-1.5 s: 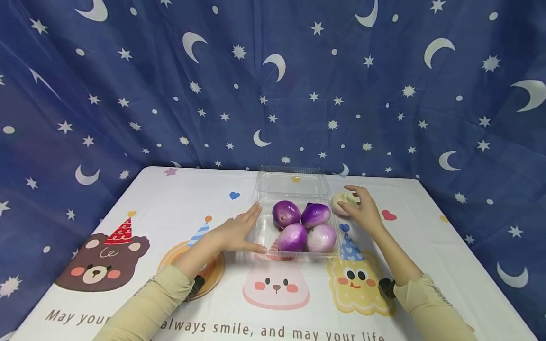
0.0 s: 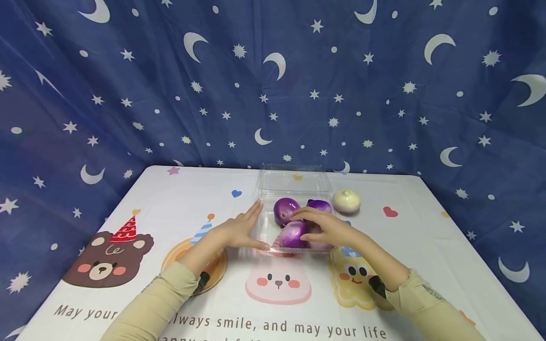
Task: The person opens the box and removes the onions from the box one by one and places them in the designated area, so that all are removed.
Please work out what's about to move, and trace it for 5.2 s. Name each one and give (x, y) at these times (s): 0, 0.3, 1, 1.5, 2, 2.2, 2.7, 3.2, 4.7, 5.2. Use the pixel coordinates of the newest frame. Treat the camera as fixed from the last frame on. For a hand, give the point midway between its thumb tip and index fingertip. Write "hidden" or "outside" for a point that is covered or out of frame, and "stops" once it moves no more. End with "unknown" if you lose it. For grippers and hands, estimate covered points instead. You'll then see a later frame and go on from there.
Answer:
deep purple onion: (293, 234) (292, 234) (293, 235) (293, 235) (292, 234) (293, 231) (295, 220) (299, 209) (335, 200) (353, 199)
right hand: (295, 229) (290, 231) (292, 236) (293, 237) (291, 233) (291, 229) (294, 218) (301, 208) (338, 196) (358, 190)

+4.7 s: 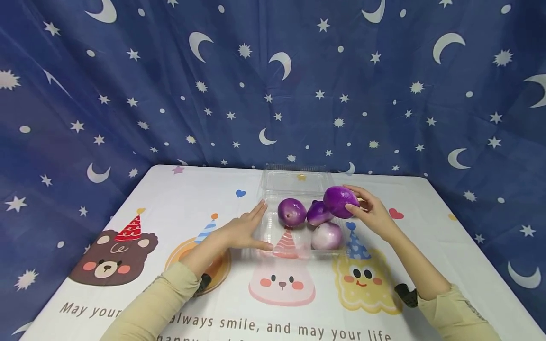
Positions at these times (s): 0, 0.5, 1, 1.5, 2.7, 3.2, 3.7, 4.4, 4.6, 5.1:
deep purple onion: (340, 201) (359, 200) (370, 196) (374, 194) (381, 194) (384, 199) (381, 204) stops
right hand: (343, 197) (364, 191) (376, 189) (380, 190) (389, 187) (391, 194) (385, 196) (391, 200) stops

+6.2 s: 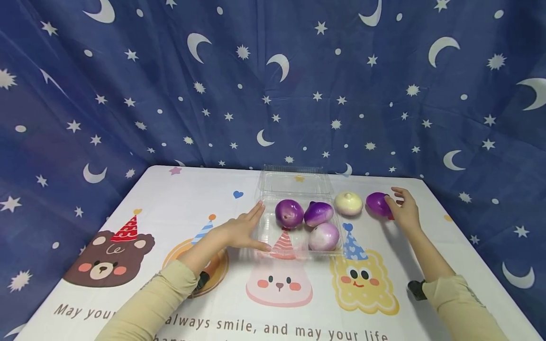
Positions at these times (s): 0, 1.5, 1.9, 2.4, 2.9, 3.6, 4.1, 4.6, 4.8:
right hand: (389, 192) (341, 198) (333, 210) (327, 221) (324, 232) (321, 236) (322, 238) (323, 234) (324, 231)

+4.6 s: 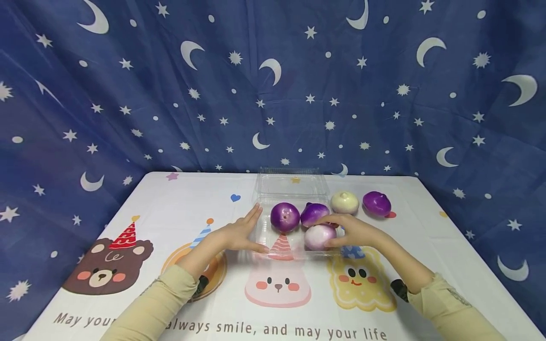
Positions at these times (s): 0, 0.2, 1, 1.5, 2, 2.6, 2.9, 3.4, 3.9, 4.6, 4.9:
pale lilac onion: (320, 238) (320, 235) (317, 224) (319, 221) (325, 215) (331, 209) (335, 208) (340, 206) (346, 207) (363, 206) (370, 203)
right hand: (319, 234) (320, 231) (318, 221) (322, 220) (326, 214) (332, 210) (335, 207) (339, 206) (348, 208) (361, 204) (368, 202)

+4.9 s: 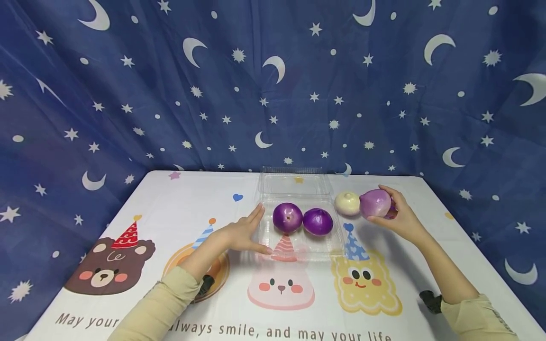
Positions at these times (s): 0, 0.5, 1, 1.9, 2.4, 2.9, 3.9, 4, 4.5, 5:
pale lilac onion: (375, 204) (385, 205) (399, 204) (414, 202) (417, 203) (415, 203) (406, 205) (407, 205) stops
right hand: (373, 203) (383, 203) (399, 201) (415, 199) (421, 202) (418, 201) (410, 203) stops

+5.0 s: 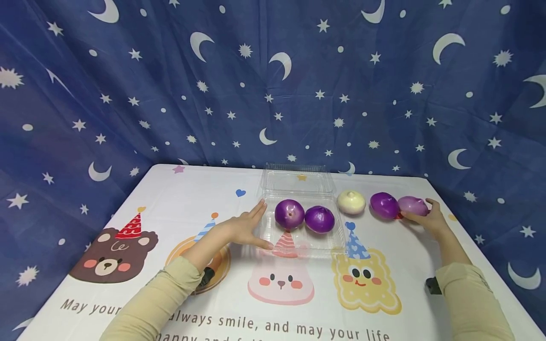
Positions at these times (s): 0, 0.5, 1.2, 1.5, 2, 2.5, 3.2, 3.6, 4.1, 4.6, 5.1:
right hand: (415, 204) (420, 199) (416, 189) (405, 186) (378, 180) (344, 182) (306, 187) (293, 197) (281, 212) stops

